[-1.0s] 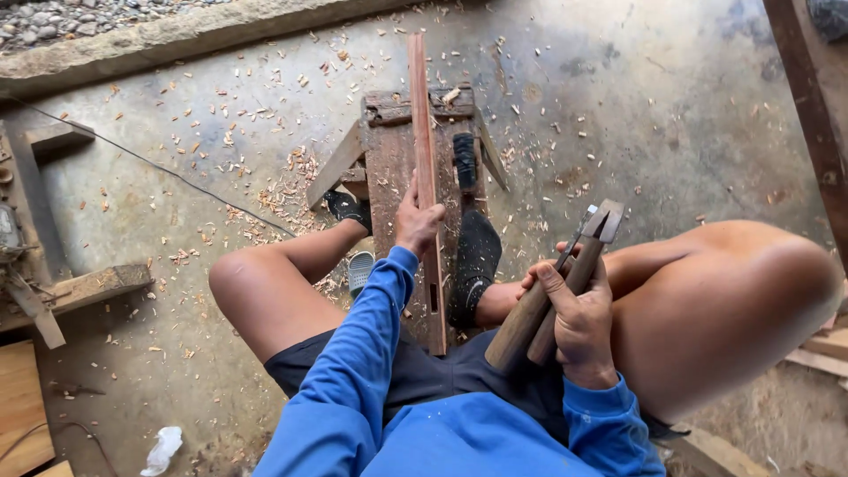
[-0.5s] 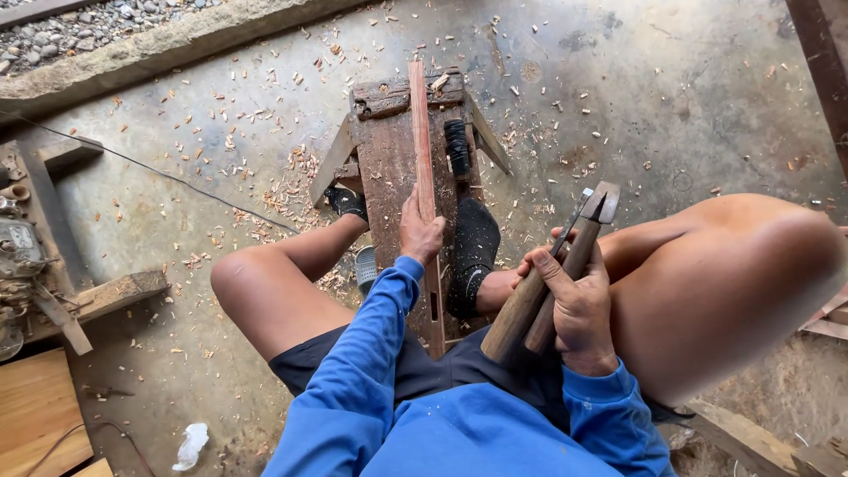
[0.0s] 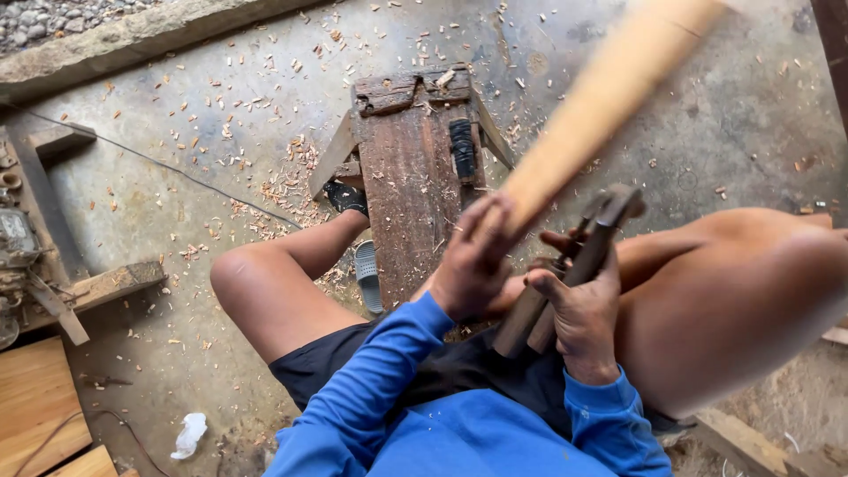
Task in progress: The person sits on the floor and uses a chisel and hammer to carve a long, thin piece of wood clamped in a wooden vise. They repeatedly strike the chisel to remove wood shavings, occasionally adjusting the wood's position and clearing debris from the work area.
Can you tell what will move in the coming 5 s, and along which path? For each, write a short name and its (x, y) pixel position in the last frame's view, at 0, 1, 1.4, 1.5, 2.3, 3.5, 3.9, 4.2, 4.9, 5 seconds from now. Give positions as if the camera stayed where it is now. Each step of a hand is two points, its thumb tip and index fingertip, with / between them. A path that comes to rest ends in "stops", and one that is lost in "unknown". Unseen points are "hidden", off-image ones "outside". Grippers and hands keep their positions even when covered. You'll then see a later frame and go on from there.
long wooden plank with mortise slots: (583, 126) (593, 202) (595, 210) (599, 215) (588, 193) (623, 230) (608, 231) stops
wooden-handled hammer and chisel: (570, 272) (551, 283) (550, 287) (548, 291) (524, 281) (525, 316) (537, 296) (535, 297) stops
left hand: (503, 256)/(501, 199) (439, 120)/(413, 86) (431, 115)/(416, 104) (425, 117)/(415, 113) (430, 149)/(414, 100) (501, 290)/(514, 184) (414, 315)/(438, 293) (391, 283)/(408, 252) (422, 289)/(428, 256) (429, 302)/(445, 271)
right hand: (531, 272)/(571, 232) (542, 238)/(569, 217) (546, 243)/(590, 215) (549, 251)/(589, 221) (528, 237)/(556, 215) (523, 268)/(577, 224) (556, 261)/(621, 221) (556, 259)/(619, 215) (554, 261)/(611, 223) (550, 261)/(605, 222)

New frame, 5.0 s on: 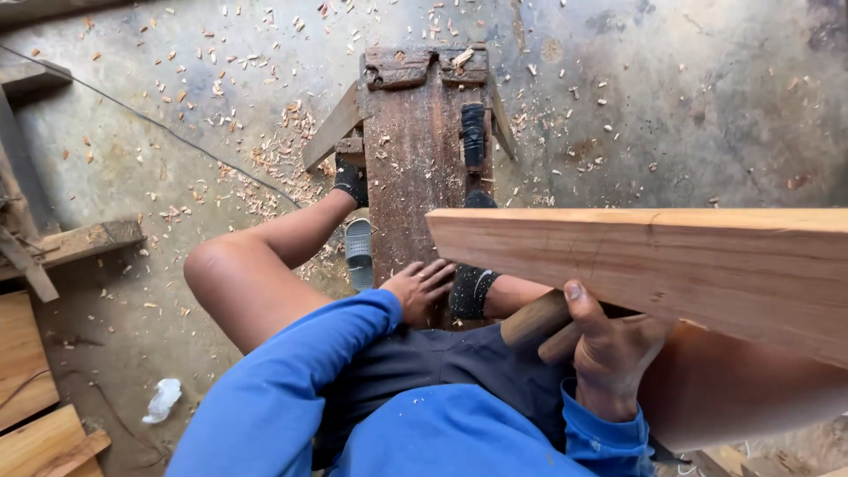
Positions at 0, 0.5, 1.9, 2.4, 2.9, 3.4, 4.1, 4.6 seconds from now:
long wooden plank with mortise slots: (643, 262) (649, 246) (447, 178) (444, 188) (447, 189) (455, 187) (460, 177) (469, 198)
wooden-handled hammer and chisel: (550, 325) (528, 332) (560, 311) (565, 310) (564, 308) (564, 275) (540, 248) (582, 285)
left hand: (427, 295)/(445, 264) (422, 187)/(432, 156) (452, 234)/(434, 195) (452, 238)/(430, 199) (459, 232)/(429, 194) (462, 129)/(435, 99) (463, 131)/(439, 107) (557, 327)/(580, 262)
right hand: (577, 288)/(637, 254) (539, 284)/(587, 259) (537, 289)/(573, 270) (543, 289)/(577, 271) (544, 281)/(573, 265) (544, 253)/(567, 238) (510, 246)/(534, 229) (569, 274)/(582, 256)

